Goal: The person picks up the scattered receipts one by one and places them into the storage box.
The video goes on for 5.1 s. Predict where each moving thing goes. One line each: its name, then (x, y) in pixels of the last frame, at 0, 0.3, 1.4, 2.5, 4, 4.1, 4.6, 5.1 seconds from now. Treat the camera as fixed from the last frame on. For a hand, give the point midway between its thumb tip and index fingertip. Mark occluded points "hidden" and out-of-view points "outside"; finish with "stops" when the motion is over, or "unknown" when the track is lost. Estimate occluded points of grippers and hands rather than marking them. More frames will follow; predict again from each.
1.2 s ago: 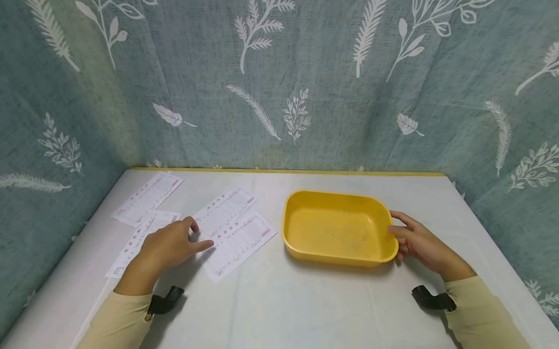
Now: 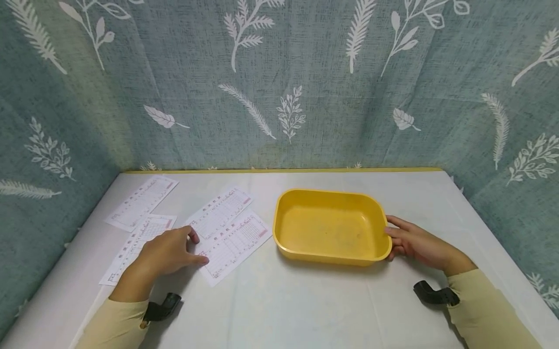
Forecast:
white receipt with red print: (232, 247) (232, 247) (234, 245) (234, 245) (232, 233) stops
left hand: (196, 253) (198, 254) (198, 253) (197, 254) (197, 231) (196, 229) (192, 225) (190, 222)

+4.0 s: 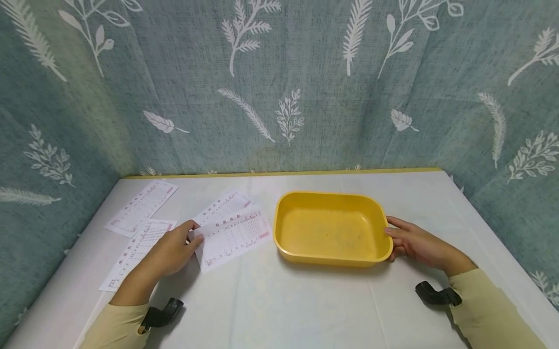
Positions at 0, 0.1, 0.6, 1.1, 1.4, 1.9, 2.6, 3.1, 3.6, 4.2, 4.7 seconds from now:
white receipt with red print: (232, 237) (232, 236) (229, 239) (229, 235) (229, 232) (229, 227) (223, 221) (232, 224) (240, 227) (252, 227) (258, 226)
left hand: (197, 235) (196, 233) (192, 229) (190, 226) (190, 224) (190, 220) (185, 215) (192, 216) (200, 219) (213, 218) (220, 217)

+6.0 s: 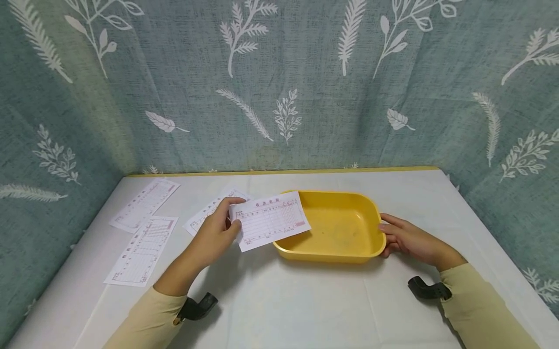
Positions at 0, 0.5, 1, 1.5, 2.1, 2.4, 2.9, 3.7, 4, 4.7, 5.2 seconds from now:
white receipt with red print: (270, 220) (277, 223) (285, 223) (292, 225) (301, 224) (306, 227) (309, 228) (314, 229) (316, 231) (319, 233) (320, 234)
left hand: (237, 210) (246, 211) (256, 209) (261, 210) (269, 211) (274, 213) (276, 211) (281, 211) (282, 213) (282, 218) (283, 217)

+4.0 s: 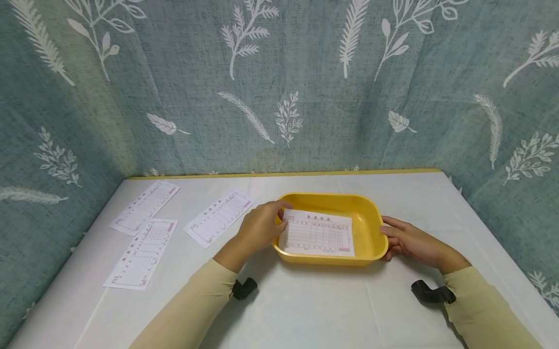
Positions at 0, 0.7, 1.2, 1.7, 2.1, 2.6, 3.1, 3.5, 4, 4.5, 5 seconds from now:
left hand: (283, 215) (283, 220) (284, 220) (283, 220) (283, 220) (283, 220) (279, 213) (271, 209) (249, 206) (232, 206) (220, 208)

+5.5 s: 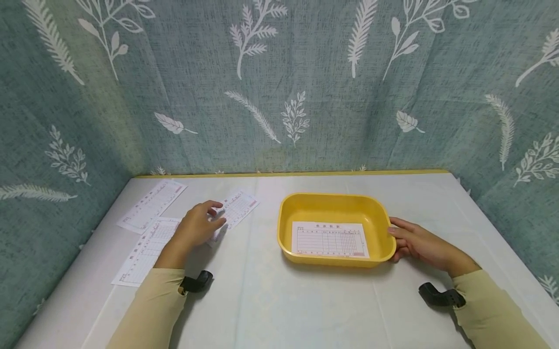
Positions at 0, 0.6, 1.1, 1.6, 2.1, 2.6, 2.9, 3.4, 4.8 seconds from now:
left hand: (217, 211) (210, 214) (206, 214) (204, 214) (205, 215) stops

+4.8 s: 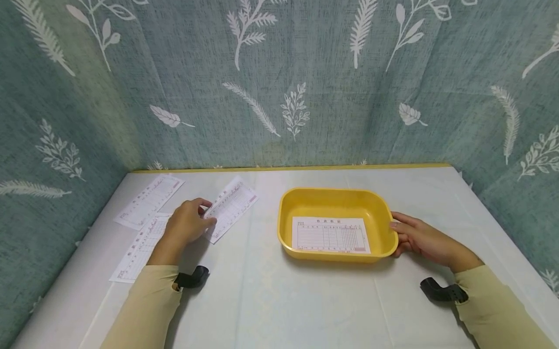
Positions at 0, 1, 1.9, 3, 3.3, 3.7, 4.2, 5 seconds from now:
white receipt with red print: (228, 208) (229, 212) (230, 210) (239, 198) (248, 197) (255, 198) (259, 197) (262, 192)
left hand: (207, 213) (204, 209) (203, 202) (209, 191) (215, 190) (223, 192) (227, 191) (226, 187)

